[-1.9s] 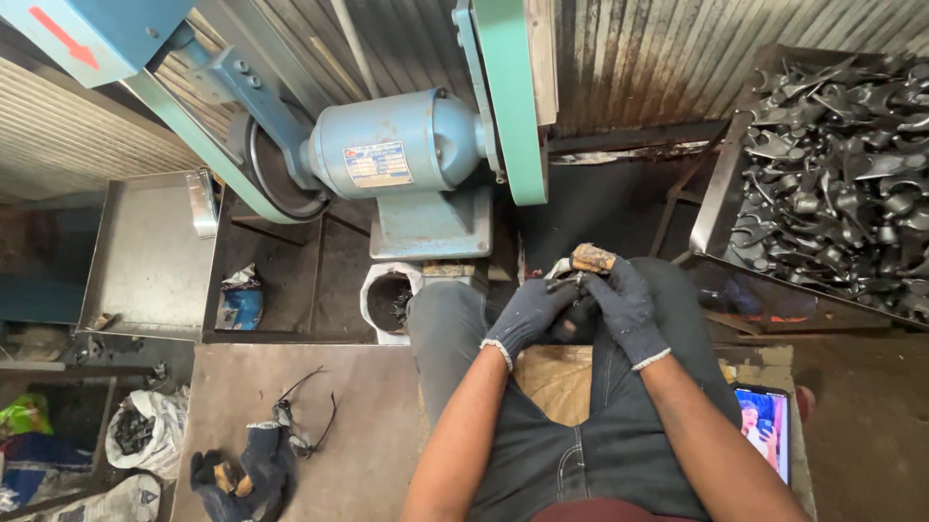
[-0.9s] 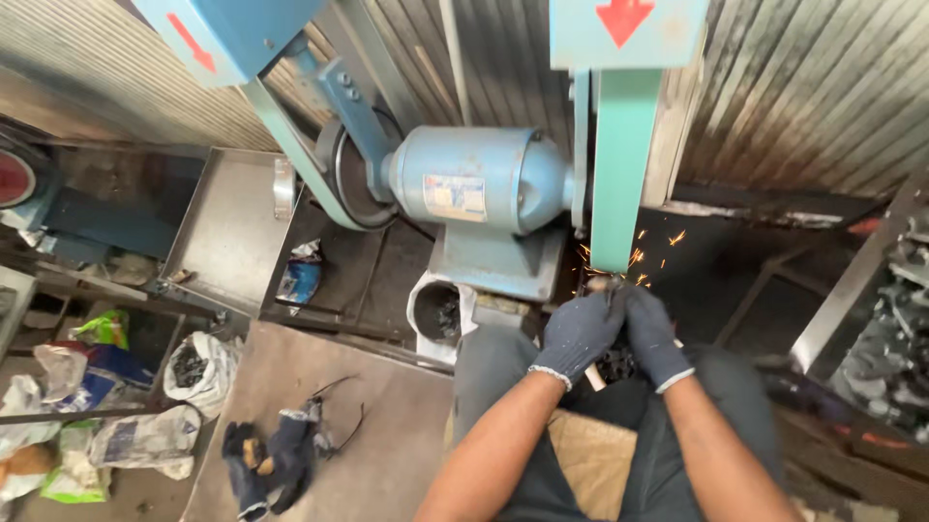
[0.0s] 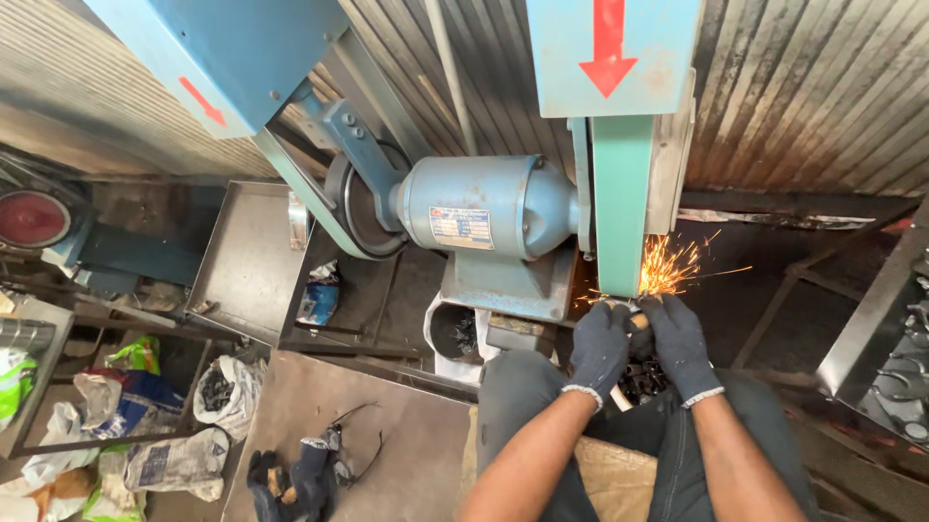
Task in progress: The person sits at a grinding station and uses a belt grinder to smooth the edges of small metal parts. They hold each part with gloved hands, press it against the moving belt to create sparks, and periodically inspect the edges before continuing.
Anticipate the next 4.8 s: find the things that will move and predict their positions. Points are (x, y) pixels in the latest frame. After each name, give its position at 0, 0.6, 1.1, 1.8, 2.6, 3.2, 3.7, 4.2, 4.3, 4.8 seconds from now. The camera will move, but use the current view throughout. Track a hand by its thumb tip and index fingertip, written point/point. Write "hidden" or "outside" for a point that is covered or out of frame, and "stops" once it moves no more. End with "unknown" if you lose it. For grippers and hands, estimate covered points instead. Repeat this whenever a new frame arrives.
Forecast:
small forked metal part: (624, 303) (647, 303) (652, 308) (651, 303) (622, 302) (632, 302) (651, 297) (677, 298) (678, 312) (635, 308)
left hand: (622, 309)/(617, 316) (640, 306)/(635, 318) (640, 313)/(635, 315) (637, 314)/(633, 306) (613, 309)/(606, 317) (627, 308)/(629, 316) (642, 307)/(643, 314) (670, 307)/(657, 309) (669, 326)/(650, 322) (629, 333)/(619, 334)
right hand: (647, 301)/(642, 305) (665, 301)/(659, 303) (670, 312)/(662, 313) (674, 319)/(666, 304) (638, 314)/(635, 315) (649, 304)/(652, 306) (663, 298)/(662, 306) (688, 317)/(677, 314) (682, 324)/(673, 310) (640, 319)/(630, 306)

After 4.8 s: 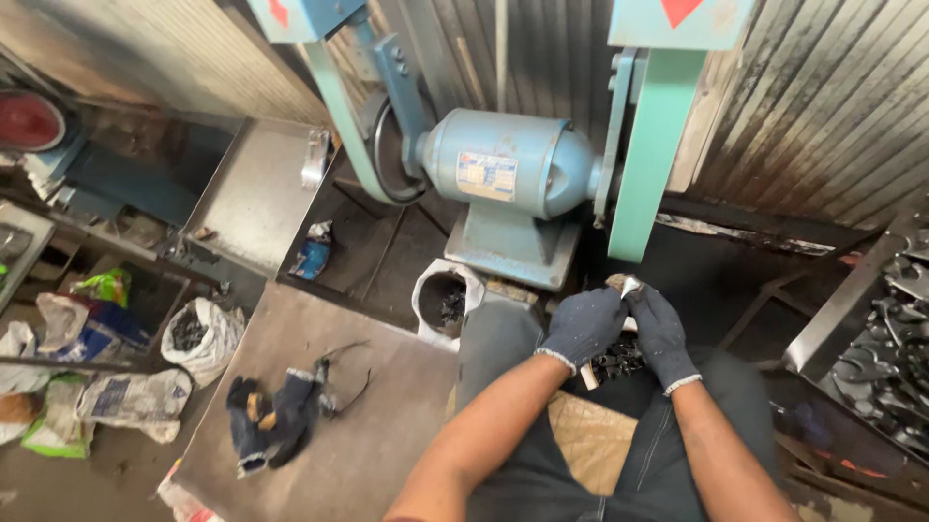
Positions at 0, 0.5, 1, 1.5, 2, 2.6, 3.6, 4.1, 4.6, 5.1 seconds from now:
left hand: (622, 307)/(611, 308) (628, 295)/(619, 301) (633, 307)/(620, 306) (631, 299)/(623, 304) (629, 304)/(623, 297) (617, 297)/(626, 305) (621, 293)/(625, 293) (627, 301)/(612, 306) (608, 280)/(599, 294) (643, 288)/(627, 297)
right hand: (633, 296)/(624, 285) (637, 284)/(628, 279) (635, 291)/(622, 287) (637, 283)/(633, 282) (640, 308)/(639, 281) (610, 321)/(608, 290) (625, 286)/(622, 290) (623, 322)/(642, 282) (621, 285)/(618, 292) (636, 319)/(654, 282)

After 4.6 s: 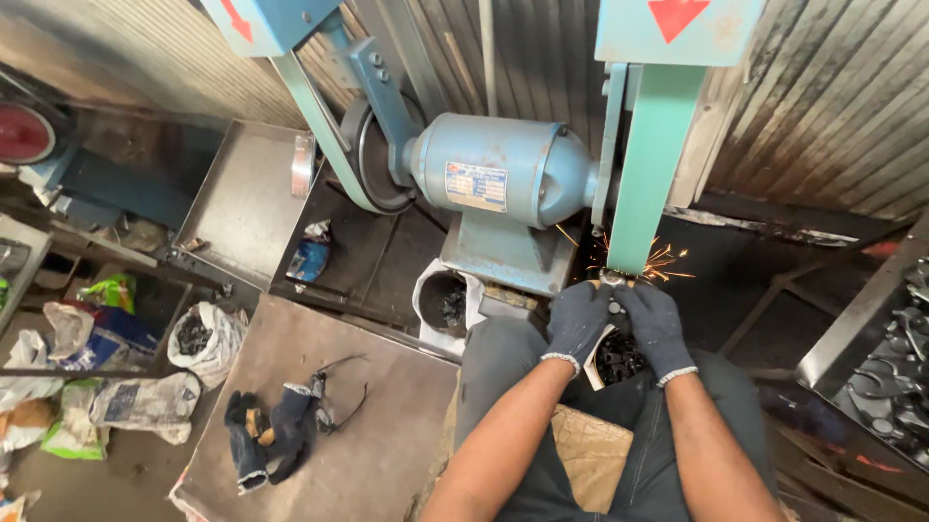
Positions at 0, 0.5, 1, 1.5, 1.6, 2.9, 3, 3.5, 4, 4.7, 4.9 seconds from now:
small forked metal part: (617, 286) (648, 303) (630, 289) (638, 301) (628, 306) (658, 266) (660, 279) hidden hidden hidden hidden
small forked metal part: hidden hidden hidden hidden hidden hidden hidden hidden (813, 277) (641, 324) (625, 303)
left hand: (608, 286)/(599, 300) (645, 296)/(629, 304) (619, 294)/(630, 299) (623, 302)/(625, 305) (621, 300)/(628, 304) (648, 296)/(661, 294) (646, 305)/(649, 307) (667, 357)/(655, 354) (682, 350)/(676, 300) (640, 327)/(641, 344) (630, 314)/(629, 333)
right hand: (623, 290)/(620, 296) (638, 326)/(657, 287) (620, 306)/(612, 286) (622, 322)/(621, 285) (620, 320)/(616, 286) (671, 264)/(669, 253) (680, 279)/(678, 267) outside (828, 297)/(848, 277) (655, 327)/(660, 301) (641, 305)/(628, 290)

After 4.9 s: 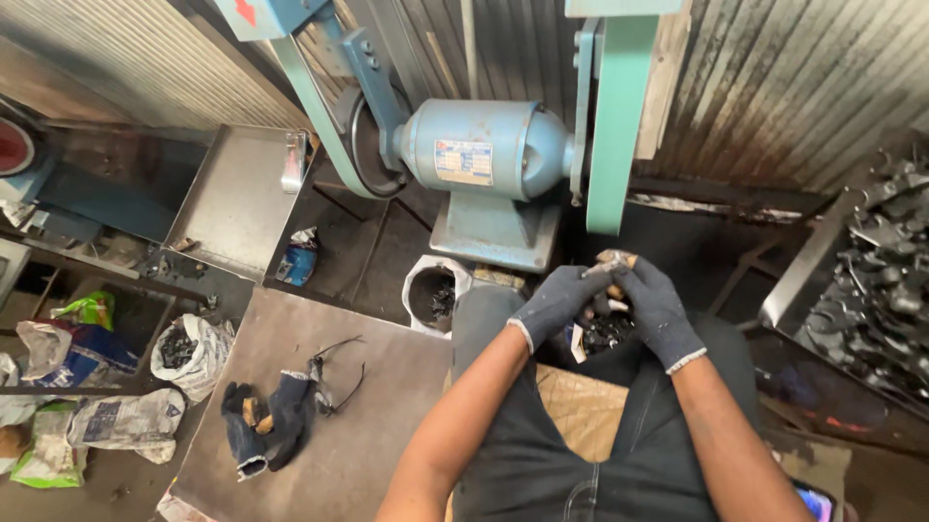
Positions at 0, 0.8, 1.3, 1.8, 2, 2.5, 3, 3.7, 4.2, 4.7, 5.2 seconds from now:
small forked metal part: (604, 268) (613, 259) (605, 253) (610, 257) (617, 257) (624, 255) (613, 267) (593, 257) (618, 259) (626, 255) (647, 262)
left hand: (609, 277)/(610, 296) (608, 267)/(596, 272) (601, 258)/(595, 267) (606, 257)/(603, 272) (611, 258)/(608, 271) (621, 256)/(615, 269) (607, 262)/(601, 270) (591, 258)/(588, 267) (608, 261)/(606, 270) (617, 253)/(612, 267) (638, 271)/(622, 274)
right hand: (619, 268)/(606, 257) (617, 265)/(605, 256) (622, 262)/(612, 269) (626, 258)/(620, 269) (631, 256)/(623, 265) (641, 257)/(634, 262) (626, 279)/(622, 258) (611, 265)/(610, 265) (626, 261)/(626, 268) (636, 260)/(631, 269) (650, 272)/(642, 261)

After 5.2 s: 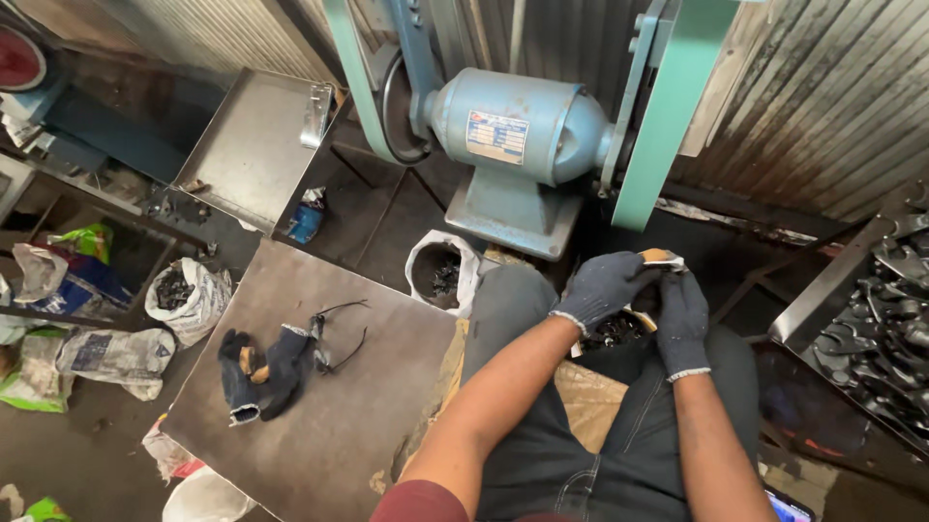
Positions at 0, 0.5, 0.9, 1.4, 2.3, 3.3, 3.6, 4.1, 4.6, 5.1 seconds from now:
small forked metal part: (666, 262) (631, 268) (620, 254) (639, 260) (638, 251) (632, 280) (622, 262) (631, 277) (629, 252) (617, 264)
left hand: (655, 270)/(638, 271) (625, 284)/(614, 285) (619, 261)/(607, 266) (631, 276)/(616, 272) (637, 273)/(627, 281) (625, 273)/(628, 280) (609, 283)/(617, 270) (619, 270)/(623, 267) (622, 254)/(618, 267) (615, 261)/(604, 267)
right hand: (667, 273)/(660, 261) (630, 274)/(623, 261) (629, 255)/(617, 258) (638, 268)/(632, 256) (642, 256)/(633, 254) (616, 302)/(618, 265) (607, 273)/(605, 262) (616, 295)/(618, 264) (624, 265)/(618, 259) (620, 268)/(615, 260)

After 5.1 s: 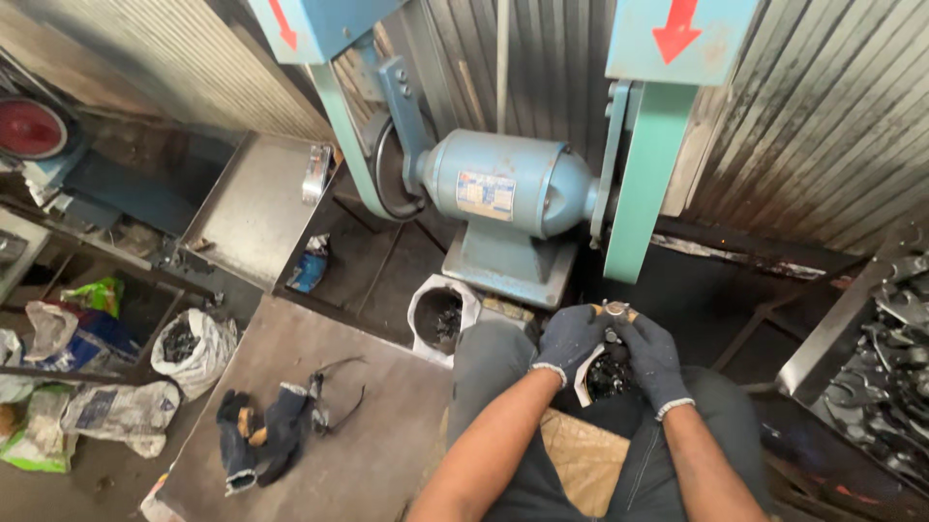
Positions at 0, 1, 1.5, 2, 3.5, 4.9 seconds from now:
small forked metal part: (614, 313) (623, 327) (613, 302) (635, 320) hidden hidden
small forked metal part: hidden hidden hidden hidden (684, 353) (613, 295)
left hand: (611, 310)/(601, 316) (618, 322)/(618, 327) (614, 315)/(615, 312) (622, 321)/(623, 336) (662, 372)/(677, 315) (621, 301)/(609, 311)
right hand: (617, 317)/(613, 308) (610, 343)/(611, 310) (610, 306)/(606, 295) (644, 320)/(657, 292) (720, 327)/(720, 311) (622, 310)/(611, 304)

